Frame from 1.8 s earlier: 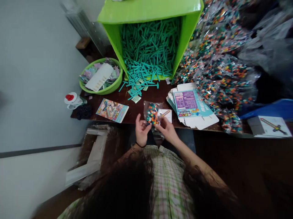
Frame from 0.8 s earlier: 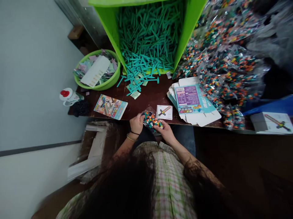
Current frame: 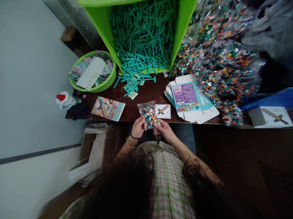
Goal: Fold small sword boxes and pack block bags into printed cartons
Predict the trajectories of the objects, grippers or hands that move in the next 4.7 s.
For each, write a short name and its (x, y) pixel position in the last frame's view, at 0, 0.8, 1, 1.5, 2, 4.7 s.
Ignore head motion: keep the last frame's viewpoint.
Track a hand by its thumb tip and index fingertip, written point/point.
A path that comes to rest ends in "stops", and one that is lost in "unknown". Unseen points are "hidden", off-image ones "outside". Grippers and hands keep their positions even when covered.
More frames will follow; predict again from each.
clear bag of colorful blocks: (149, 114) (143, 110) stops
black dotted sheet: (78, 111) (78, 111) (78, 111) (78, 111) (78, 111) (68, 123)
left hand: (147, 113)/(144, 123) (136, 110)/(135, 107) (136, 110)/(135, 108) (139, 110)/(138, 107) (133, 113)/(131, 107) (45, 120)/(69, 114)
right hand: (154, 125)/(154, 125) (168, 119)/(167, 118) (181, 111)/(179, 111) (176, 122)/(174, 121) (161, 121)/(159, 118) (154, 119)/(152, 114)

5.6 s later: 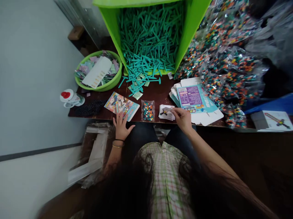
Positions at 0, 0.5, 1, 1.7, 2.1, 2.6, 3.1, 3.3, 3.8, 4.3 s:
clear bag of colorful blocks: (148, 111) (148, 111) (148, 111) (163, 106) (150, 121) (151, 120) (148, 121) (150, 123) (148, 119) (147, 124)
printed teal toy carton: (122, 106) (119, 110) (117, 112) (119, 106) stops
teal plastic hammer tool: (155, 81) (155, 81) (155, 81) (155, 81) (155, 81) (155, 81) (155, 81) (155, 81) (157, 90) (146, 127)
left hand: (133, 124)/(128, 115) (108, 111)/(112, 112) (105, 116)/(110, 116) (139, 118)/(136, 114) (149, 116)/(151, 113) (147, 114)/(150, 113) (152, 120)/(151, 117) (152, 122)/(152, 119) (151, 119)/(151, 116) (149, 120)/(150, 120)
right hand: (171, 110)/(169, 112) (175, 108)/(172, 108) (133, 119)/(127, 115) (171, 104)/(170, 104) (152, 127)/(153, 130) (158, 121)/(160, 125) (153, 126)/(158, 131) (158, 98)/(157, 99) (158, 96)/(158, 95) (143, 102)/(140, 99)

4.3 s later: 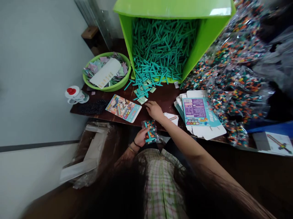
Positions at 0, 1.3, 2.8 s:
clear bag of colorful blocks: (150, 131) (155, 114) (153, 113)
teal plastic hammer tool: (148, 133) (154, 114) (153, 118)
small pale green packet: (142, 100) (166, 105) (168, 102)
left hand: (152, 126)/(153, 126) (120, 109)/(121, 106) (149, 117)/(154, 117)
right hand: (148, 107)/(145, 104) (167, 111)/(166, 113) (148, 126)/(146, 118)

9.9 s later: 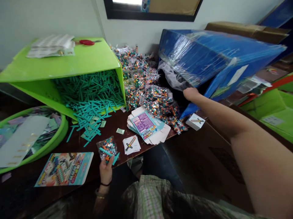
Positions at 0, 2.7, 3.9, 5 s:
clear bag of colorful blocks: (108, 149) (109, 149) (111, 157) (107, 160)
printed teal toy carton: (65, 168) (65, 168) (65, 168) (73, 171)
teal plastic hammer tool: (108, 153) (110, 152) (109, 163) hidden
black perforated plastic plate: hidden (161, 103) (116, 159) (100, 157)
left hand: (113, 155)/(112, 154) (114, 145)/(114, 147) (116, 163)/(119, 164) (81, 171)/(84, 166)
right hand: (179, 93)/(182, 90) (165, 113)/(164, 104) (120, 165)/(121, 159) (110, 159)/(107, 154)

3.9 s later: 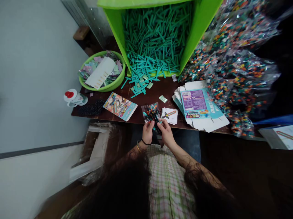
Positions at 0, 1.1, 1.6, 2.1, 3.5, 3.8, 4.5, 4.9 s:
clear bag of colorful blocks: (151, 114) (146, 114) (145, 116) (145, 116) hidden hidden hidden hidden
printed teal toy carton: (120, 106) (125, 108) (126, 108) (128, 107) (132, 108) (135, 110) (141, 112) (141, 113)
black perforated plastic plate: (154, 117) (142, 109) (144, 111) (140, 110) hidden hidden hidden hidden
left hand: (153, 120)/(153, 122) (130, 111)/(130, 109) unknown
right hand: (157, 123)/(157, 120) (149, 114)/(147, 110) (150, 115)/(147, 110) (150, 115)/(148, 111) (138, 111)/(137, 108) (143, 105)/(143, 105) (148, 103)/(142, 104) (144, 107)/(137, 105)

